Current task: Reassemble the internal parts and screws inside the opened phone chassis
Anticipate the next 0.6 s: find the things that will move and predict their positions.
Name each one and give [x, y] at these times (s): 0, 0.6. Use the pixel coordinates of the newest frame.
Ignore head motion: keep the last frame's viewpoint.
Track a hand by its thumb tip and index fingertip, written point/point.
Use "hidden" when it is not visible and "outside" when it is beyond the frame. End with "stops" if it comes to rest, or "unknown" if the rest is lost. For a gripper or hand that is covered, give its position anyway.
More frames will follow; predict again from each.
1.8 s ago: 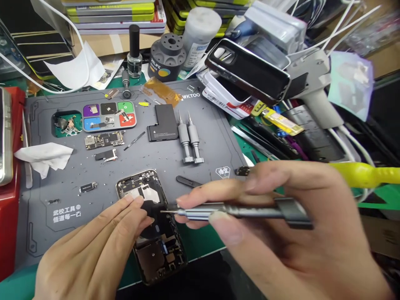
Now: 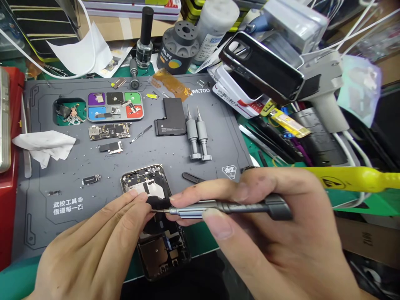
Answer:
right hand: [196, 206]/[234, 210] [199, 218]/[233, 223]

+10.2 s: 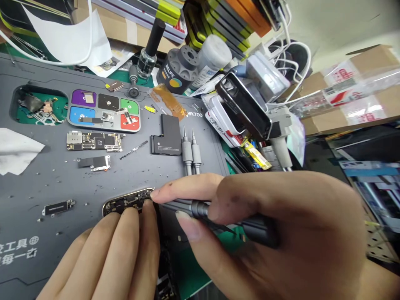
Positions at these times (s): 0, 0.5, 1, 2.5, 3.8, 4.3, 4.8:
gray metal precision screwdriver: [209, 213] [208, 211] [214, 205] [209, 186] [204, 195] [217, 193] [213, 226]
opened phone chassis: hidden hidden hidden [164, 275] hidden [158, 252] [168, 269]
right hand: [145, 242]/[148, 208] [174, 217]/[189, 215] [195, 208]/[213, 225] [203, 207]/[193, 201] [185, 200]/[179, 193] [205, 194]/[197, 194] [200, 211]/[158, 236]

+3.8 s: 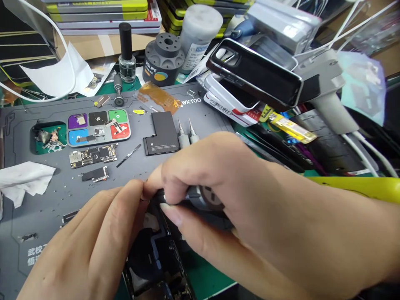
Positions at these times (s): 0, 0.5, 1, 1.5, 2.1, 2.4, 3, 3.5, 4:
gray metal precision screwdriver: [188, 197] [192, 196] [183, 231] [167, 211] [167, 216] [165, 217] [164, 210] [164, 218] [160, 219]
opened phone chassis: hidden [155, 252] [153, 269] [150, 277] [151, 273] [148, 276] [149, 274] stops
right hand: [174, 202]/[154, 200] [184, 197]/[166, 200] [170, 217]/[135, 241] [160, 211]/[130, 206] [157, 218]/[145, 222] [156, 219]/[147, 224] [152, 216]/[145, 218] [160, 223]/[143, 229] [156, 214]/[147, 226]

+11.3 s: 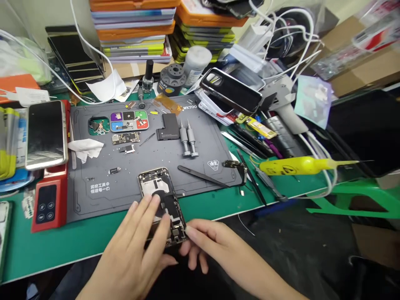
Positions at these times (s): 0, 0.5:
left hand: [171, 251]/[167, 218] [167, 236]/[171, 211]
right hand: [178, 222]/[182, 248] [221, 221]/[213, 232]

